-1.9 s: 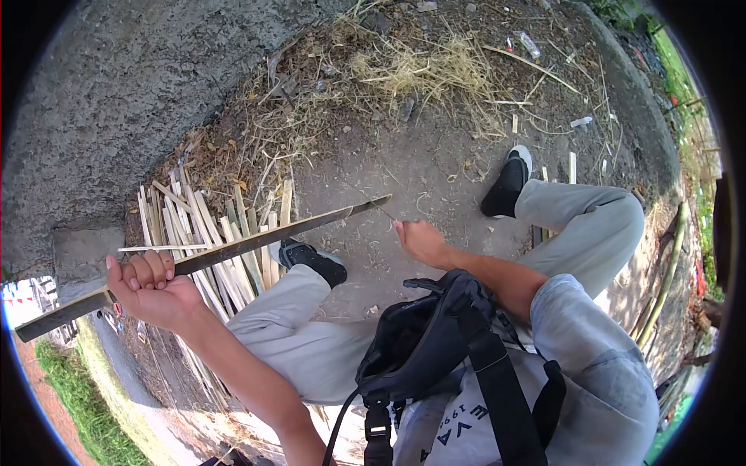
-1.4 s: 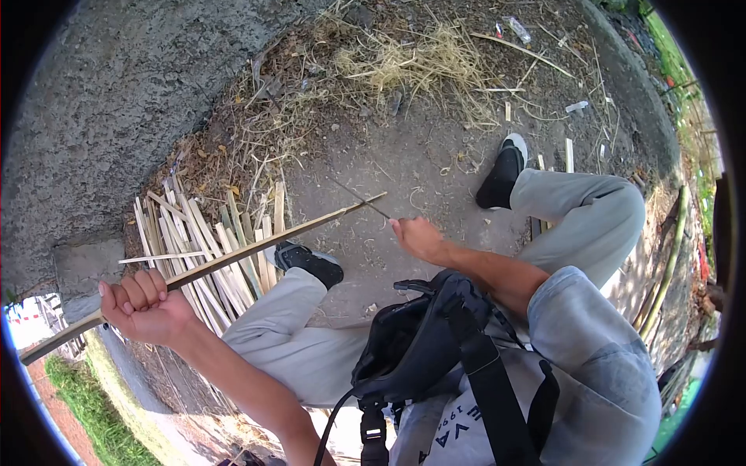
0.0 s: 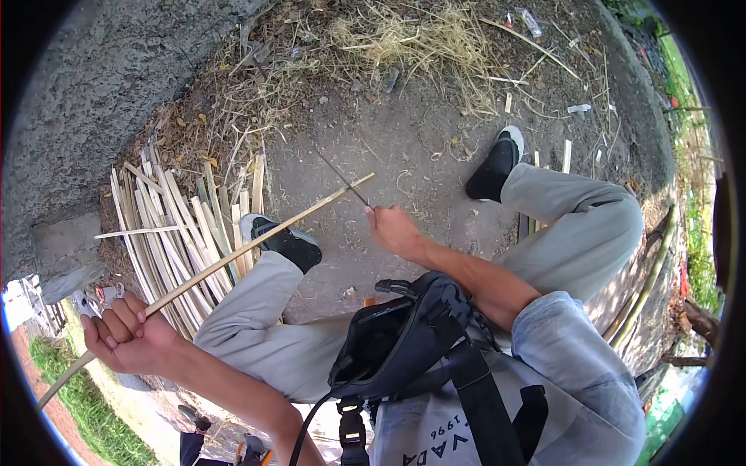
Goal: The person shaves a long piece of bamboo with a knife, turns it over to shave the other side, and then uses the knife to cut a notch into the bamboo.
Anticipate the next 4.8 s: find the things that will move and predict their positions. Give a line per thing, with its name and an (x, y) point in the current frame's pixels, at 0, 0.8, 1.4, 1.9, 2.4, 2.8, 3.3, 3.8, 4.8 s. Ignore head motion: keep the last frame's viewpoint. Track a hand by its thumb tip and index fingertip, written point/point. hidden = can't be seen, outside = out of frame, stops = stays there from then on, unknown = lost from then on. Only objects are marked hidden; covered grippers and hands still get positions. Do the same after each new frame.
long bamboo strip: (210, 270) (213, 270) (193, 278) (190, 276) (190, 273) (182, 280) (175, 290) (213, 277) (221, 261)
long knife with wooden handle: (353, 190) (348, 198) (347, 205) (377, 188) (383, 197) (402, 195) (337, 202) (336, 201) (374, 189)
left hand: (84, 316)/(114, 349) (98, 320)/(113, 330) (91, 313)/(106, 323) (88, 309)/(100, 316) (87, 305)/(108, 329) (84, 309)/(111, 336) (86, 315)/(112, 345) (91, 325)/(122, 354) (88, 307)/(114, 340)
right hand: (368, 216)/(378, 221) (365, 217)/(373, 220) (367, 218)/(374, 221) (391, 208)/(395, 209) (406, 217)/(409, 216) (422, 218)/(425, 218) (356, 206)/(368, 217) (357, 211)/(365, 225) (384, 205)/(390, 217)

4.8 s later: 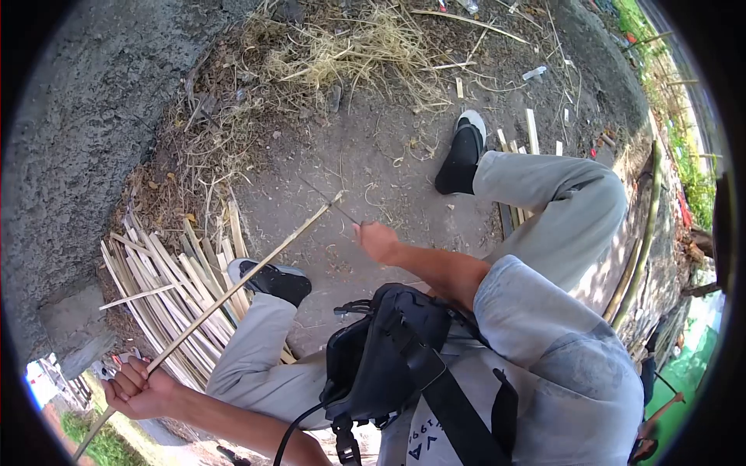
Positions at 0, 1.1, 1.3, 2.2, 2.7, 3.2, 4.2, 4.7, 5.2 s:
long bamboo strip: (205, 316) (191, 330) (197, 332) (189, 342) (185, 354) stops
long knife with wooden handle: (340, 211) (292, 230) (290, 234) (314, 185) (291, 195) (288, 205) (316, 183) (322, 191) (332, 188)
left hand: (101, 377)/(129, 402) (107, 387)/(134, 406) (111, 392)/(137, 411) (116, 402)/(138, 414) (121, 407)/(143, 417) (123, 408)/(144, 418) (119, 404)/(141, 415) stops
right hand: (353, 225)/(364, 234) (316, 241)/(328, 245) (310, 244)/(325, 253) (324, 218)/(329, 212) (316, 224)/(321, 218) (317, 223)/(320, 221) (326, 218)/(334, 214) stops

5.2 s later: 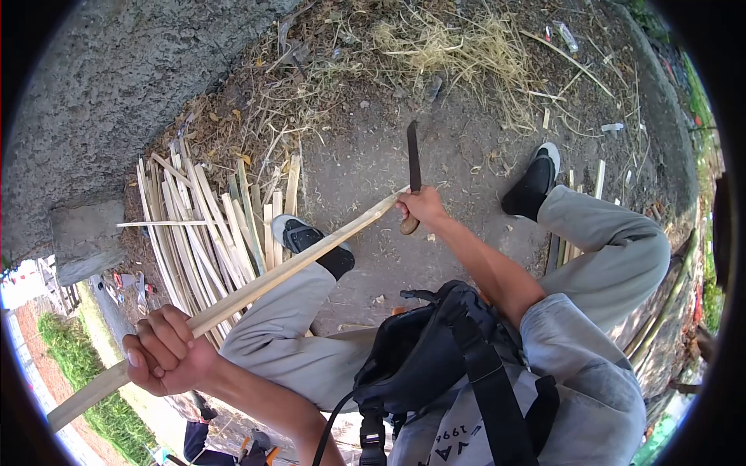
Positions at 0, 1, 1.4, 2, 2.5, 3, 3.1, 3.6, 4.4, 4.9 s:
long bamboo strip: (226, 308) (202, 342) (233, 400) (216, 413) (225, 418) (223, 404) (222, 422) (249, 365) (304, 340) (285, 342)
long knife with wooden handle: (415, 175) (488, 124) (593, 160) (497, 210) (509, 190) (464, 221) (424, 228) (388, 224) (401, 212) (389, 212)
left hand: (130, 349)/(157, 370) (144, 319)/(157, 347) (156, 386)/(186, 404) (159, 399)/(199, 417) (173, 408)/(213, 419) (149, 385)/(195, 410) (166, 408)/(211, 424) (142, 393)/(194, 416) (173, 420)/(226, 442) (169, 408)/(214, 430)
right hand: (398, 197)/(404, 201) (446, 164)/(468, 166) (570, 195)/(571, 205) (493, 235)/(503, 227) (506, 229)/(510, 231) (467, 240)/(471, 256) (432, 253)/(447, 249) (408, 243)/(414, 250) (416, 226)/(420, 237) (407, 233)/(409, 243)

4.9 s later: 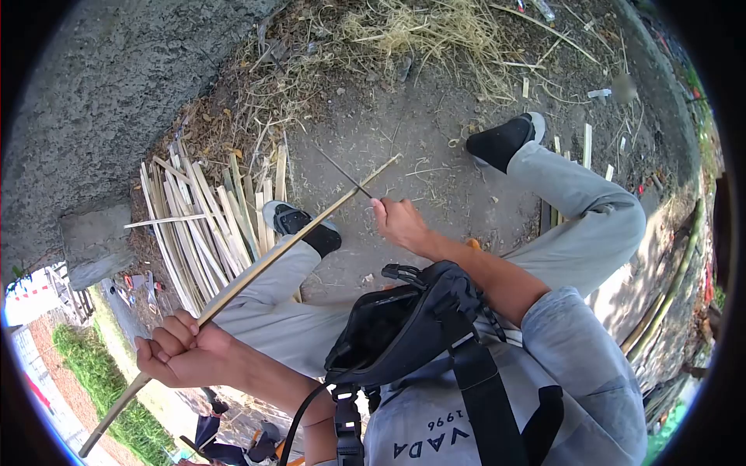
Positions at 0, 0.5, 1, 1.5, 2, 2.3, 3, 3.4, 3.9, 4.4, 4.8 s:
long bamboo strip: (237, 289) (236, 280) (236, 277) (237, 277) (233, 272) (228, 276) (220, 287) (226, 275) (233, 279) (236, 272) (228, 271)
long knife with wooden handle: (357, 184) (354, 188) (373, 175) (388, 175) (385, 185) (391, 184) (390, 184) (372, 182) (373, 176) (393, 180) (402, 170)
left hand: (135, 338)/(171, 366) (134, 332)/(164, 354) (134, 330)/(164, 354) (134, 326)/(163, 350) (130, 320)/(159, 345) (130, 320)/(160, 345) (135, 325)/(163, 349) (139, 319)/(162, 342) (139, 326)/(167, 351) (136, 324)/(162, 349) (128, 313)/(155, 339)
right hand: (374, 202)/(381, 213) (371, 201)/(382, 216) (389, 194)/(399, 207) (400, 191)/(412, 204) (401, 197)/(414, 209) (409, 198)/(420, 208) (409, 199)/(419, 207) (391, 197)/(400, 203) (383, 189)/(396, 200) (403, 192)/(413, 201) (415, 187)/(425, 197)

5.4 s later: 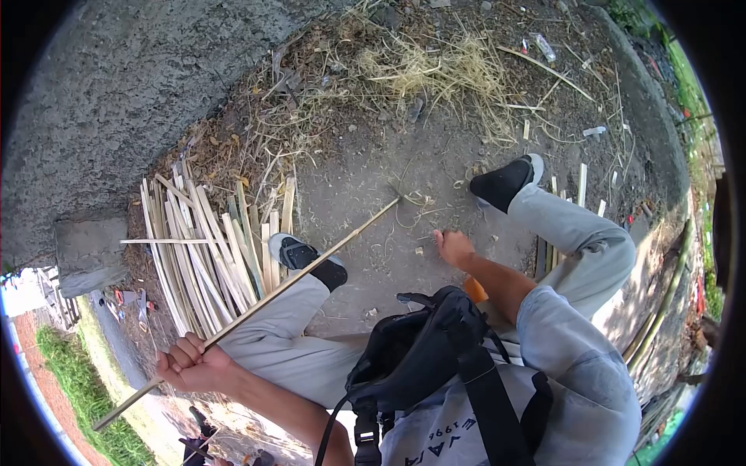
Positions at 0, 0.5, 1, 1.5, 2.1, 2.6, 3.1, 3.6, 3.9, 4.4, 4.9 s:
long bamboo strip: (246, 315) (236, 327) (247, 306) (254, 287) (311, 295) (346, 294) (362, 292) (375, 294) (384, 299) (390, 287) (373, 307)
long knife with wooden handle: (422, 218) (382, 224) (385, 222) (378, 224) (389, 218) (389, 211) (391, 215) (389, 216) (400, 217) (395, 227) (399, 223)
left hand: (154, 352)/(182, 375) (167, 367)/(181, 377) (170, 370)/(156, 343) (127, 362)/(149, 330) (171, 433)/(221, 388) (226, 429)/(258, 402) (251, 440)/(275, 413) (254, 449)/(280, 423) (271, 456)/(300, 437) (264, 444)/(302, 432) (275, 454)/(304, 438)
right hand: (437, 232)/(447, 240) (402, 241)/(410, 255) (406, 243)/(411, 253) (396, 236)/(402, 248) (412, 235)/(413, 252) (409, 233)/(413, 247) (414, 234)/(413, 249) (410, 236)/(409, 254) (417, 239)/(416, 257) (418, 236)/(419, 250) (414, 232)/(420, 250)

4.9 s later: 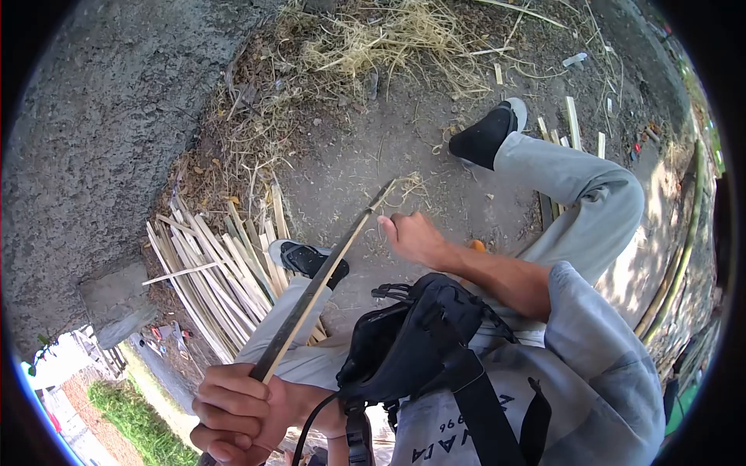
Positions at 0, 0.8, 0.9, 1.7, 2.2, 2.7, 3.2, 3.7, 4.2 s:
long bamboo strip: (294, 320) (273, 332) (269, 336) (276, 326) (283, 316) (280, 321) (278, 323) (263, 322) (232, 320)
long knife with wooden handle: (367, 210) (362, 211) (367, 202) (379, 196) (389, 191) (400, 194) (398, 195) (414, 196) (411, 188)
left hand: (207, 446)/(244, 437) (185, 424)/(220, 425) (186, 423)/(220, 422) (185, 420)/(218, 422) (187, 423)/(221, 424) (191, 428)/(224, 426) (190, 425)/(224, 424) (172, 405)/(206, 412) (153, 366)/(177, 374)
right hand: (383, 216)/(398, 232) (376, 227)/(391, 238) (378, 215)/(394, 228) (390, 208)/(404, 223) (402, 204)/(415, 216) (413, 207)/(423, 218) (414, 206)/(426, 217) (431, 209)/(441, 218) (428, 200)/(442, 212)

